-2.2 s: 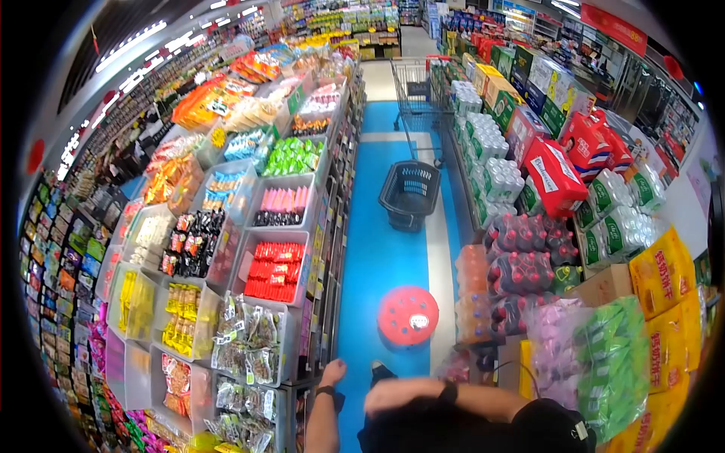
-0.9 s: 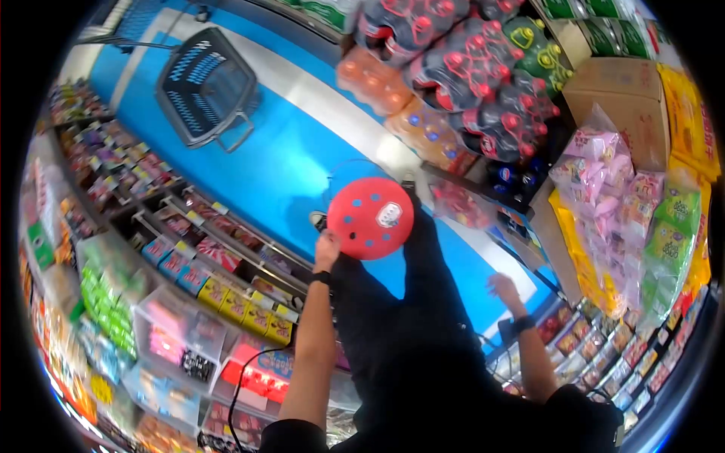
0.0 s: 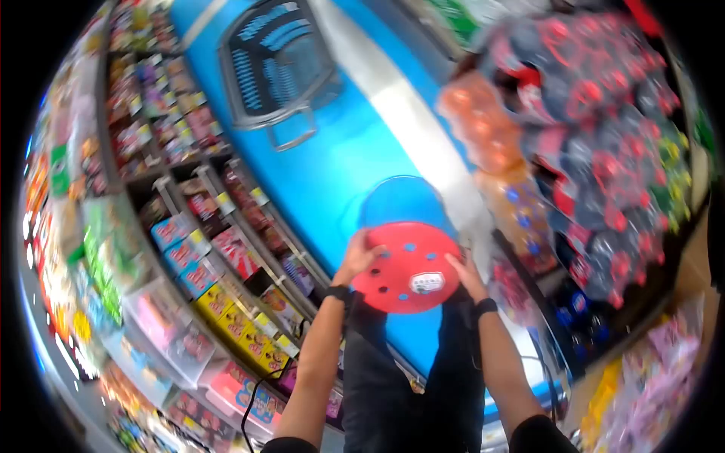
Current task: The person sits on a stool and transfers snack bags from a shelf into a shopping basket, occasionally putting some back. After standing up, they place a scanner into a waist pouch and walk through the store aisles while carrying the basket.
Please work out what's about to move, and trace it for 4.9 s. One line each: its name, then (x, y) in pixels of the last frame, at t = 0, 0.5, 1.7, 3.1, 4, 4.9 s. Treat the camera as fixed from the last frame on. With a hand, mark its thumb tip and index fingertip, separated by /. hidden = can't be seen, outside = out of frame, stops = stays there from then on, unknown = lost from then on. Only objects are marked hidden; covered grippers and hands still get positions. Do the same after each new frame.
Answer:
red round stool: (406, 267) (318, 182) (300, 155) (240, 54) stops
dark gray shopping basket: (278, 60) (278, 60) (278, 60) (245, 35) (238, 28) (223, 36)
left hand: (385, 243)/(378, 228) (272, 171)/(266, 166) (264, 151)/(270, 153) (291, 82)/(280, 77) (285, 75)/(284, 78) (269, 66)/(271, 76)
right hand: (448, 253)/(457, 242) (323, 138)/(344, 125) (301, 104)/(315, 95) (265, 46)/(273, 41) (268, 35)/(284, 22) (216, 26)/(219, 26)

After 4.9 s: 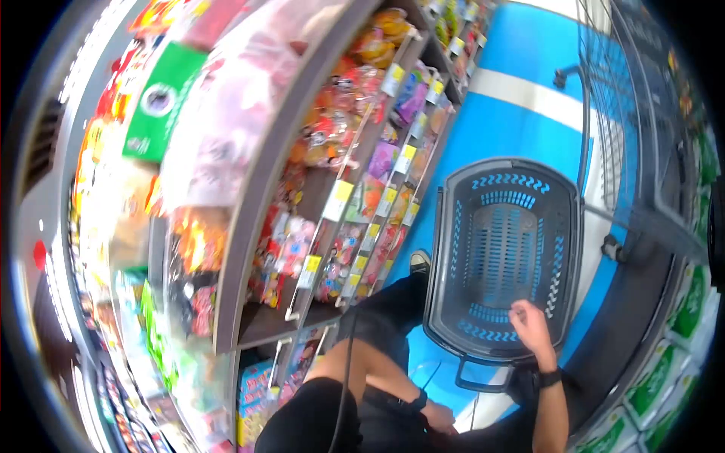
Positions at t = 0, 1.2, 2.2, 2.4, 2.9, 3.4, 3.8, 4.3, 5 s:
red and clear assorted jelly bag: hidden (290, 221) (500, 277) (502, 267) (480, 305) stops
red and clear assorted jelly bag: hidden hidden hidden hidden (265, 280) (281, 393) (434, 340) (500, 283) (497, 299)
left hand: (446, 431)/(441, 422) (261, 249)/(257, 247) (341, 288)/(330, 272) (268, 280)/(254, 275) (262, 279)/(259, 278) (273, 365)/(277, 374) (318, 329)/(312, 317) (260, 264)/(264, 264) (259, 283)/(261, 286)
right hand: (512, 310)/(514, 305) (455, 327)/(452, 324) (508, 295)/(517, 295) (519, 283)/(525, 280) (507, 290)/(509, 285) (387, 378)/(386, 350) (457, 347)/(466, 344) (520, 277)/(524, 277) (495, 301)/(496, 299)

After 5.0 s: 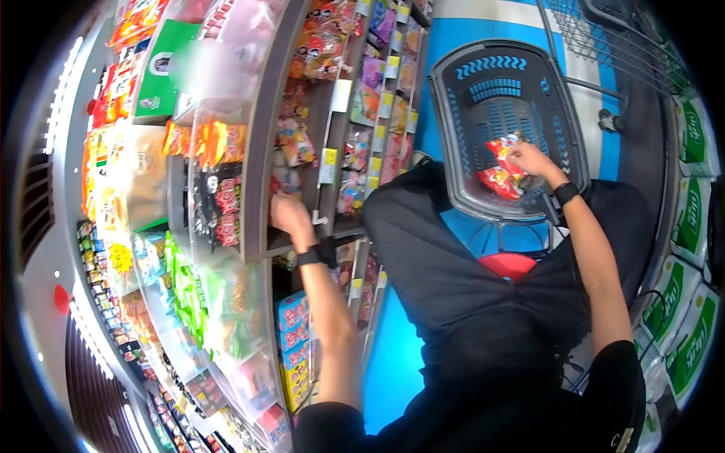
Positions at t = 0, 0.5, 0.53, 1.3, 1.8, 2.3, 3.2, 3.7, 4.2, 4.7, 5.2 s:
red and clear assorted jelly bag: (284, 181) (308, 197) (322, 196) (515, 151) (528, 147) (528, 147) (528, 147) (528, 147) hidden hidden hidden
red and clear assorted jelly bag: (294, 143) (294, 143) (294, 143) (297, 143) (349, 130) (489, 134) (506, 125) stops
red and orange jelly bag: hidden hidden hidden hidden hidden (326, 46) (329, 34) (513, 98) (512, 168) stops
left hand: (281, 186)/(283, 192) (297, 205)/(292, 206) (315, 202)/(311, 201) (271, 150)/(273, 150) (336, 144)/(328, 132) (451, 122)/(441, 110) (318, 41)/(319, 43) (492, 77)/(491, 83) (443, 105)/(443, 100) (285, 92)/(280, 99) (303, 104)/(298, 101)
right hand: (510, 155)/(510, 156) (458, 188)/(453, 156) (450, 192)/(447, 152) (510, 179)/(514, 173) (497, 168)/(496, 143) (517, 138)/(520, 125) (499, 160)/(501, 159) (522, 109)/(538, 94) (534, 136)/(535, 137) (519, 140)/(520, 138) (517, 145)/(519, 142)

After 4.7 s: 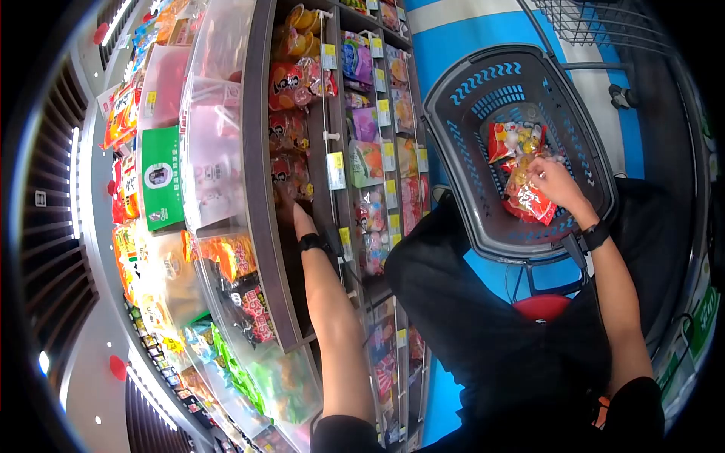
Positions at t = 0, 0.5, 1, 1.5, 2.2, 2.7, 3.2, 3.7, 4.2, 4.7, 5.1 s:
red and clear assorted jelly bag: (517, 140) (517, 140) (517, 140) (517, 140) (517, 140) (519, 136) (491, 124) (413, 222) (312, 250) (302, 247) (301, 234)
red and orange jelly bag: (291, 178) (300, 185) (443, 173) (489, 138) stops
left hand: (280, 181)/(279, 184) (296, 200)/(291, 195) (391, 180)/(393, 177) (467, 145)/(465, 149) (449, 154)/(453, 157) (448, 149)/(453, 149) (464, 167)/(449, 147) (398, 235)/(373, 217) (309, 274)/(303, 269) (288, 261)/(280, 257) (300, 247)/(295, 246)
right hand: (532, 172)/(534, 168) (530, 179)/(533, 174) (522, 158)/(516, 150) (560, 156)/(560, 160) (522, 136)/(531, 143) (523, 144)/(536, 150) (507, 104)/(518, 118) (482, 139)/(492, 167) (519, 158)/(522, 168) (517, 164)/(520, 172) (519, 156)/(522, 163)

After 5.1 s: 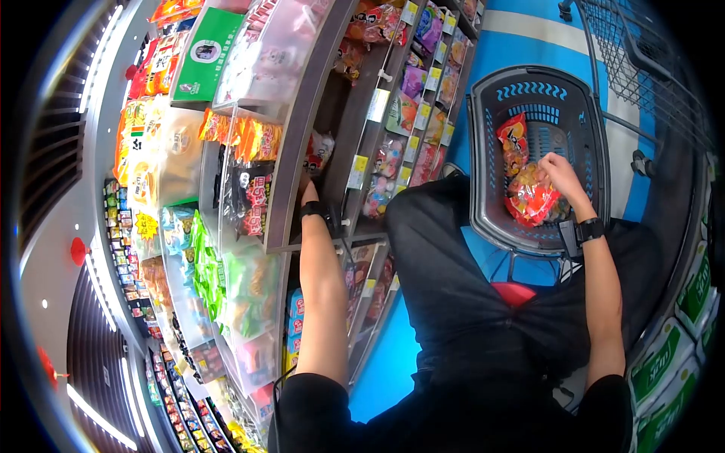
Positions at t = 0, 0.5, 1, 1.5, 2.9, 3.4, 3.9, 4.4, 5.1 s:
red and clear assorted jelly bag: (319, 151) (337, 152) (316, 175) (319, 188) hidden hidden (319, 184) stops
red and orange jelly bag: (376, 24) (376, 24) hidden hidden (380, 20) (390, 19) (514, 79) (542, 126) (552, 162)
left hand: (316, 161)/(310, 160) (333, 157)/(325, 153) (293, 191)/(289, 189) (313, 187)/(314, 185) (374, 21)/(374, 31) (396, 37)/(401, 34) (482, 82)/(482, 73) (460, 67)/(450, 57) (337, 72)/(319, 72)
right hand: (541, 157)/(541, 164) (545, 154)/(545, 161) (539, 160)/(541, 167) (537, 163)/(539, 171) (550, 143)/(553, 148) (553, 152)/(555, 153) (539, 140)/(551, 111) (552, 140)/(559, 125) (560, 172)/(566, 159)

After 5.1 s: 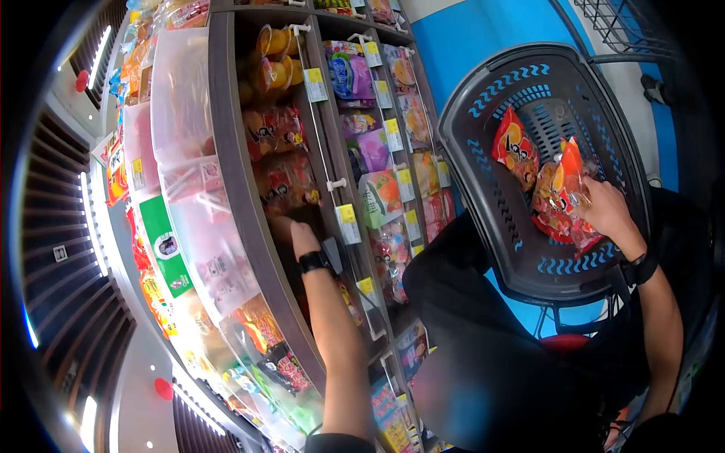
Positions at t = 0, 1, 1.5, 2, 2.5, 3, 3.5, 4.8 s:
red and orange jelly bag: (570, 195) (577, 183) (578, 180) (580, 181) (577, 189) (563, 209) (551, 281) (356, 151)
red and orange jelly bag: (287, 185) (306, 214) stops
red and orange jelly bag: (274, 130) (270, 132) (268, 143) (270, 152) (273, 132) (274, 143) stops
left hand: (287, 209)/(273, 211) (307, 128)/(292, 117) (299, 132)/(286, 117) (297, 151)/(287, 127) (294, 129)/(288, 120) (518, 239)/(517, 224) (549, 257)/(546, 239) (291, 165)/(294, 156)
right hand: (583, 205)/(585, 177) (570, 200)/(574, 172) (574, 201)/(577, 182) (578, 200)/(580, 183) (585, 177)/(599, 145) (581, 218)/(590, 214) (561, 239)/(569, 244) (408, 180)/(411, 139)

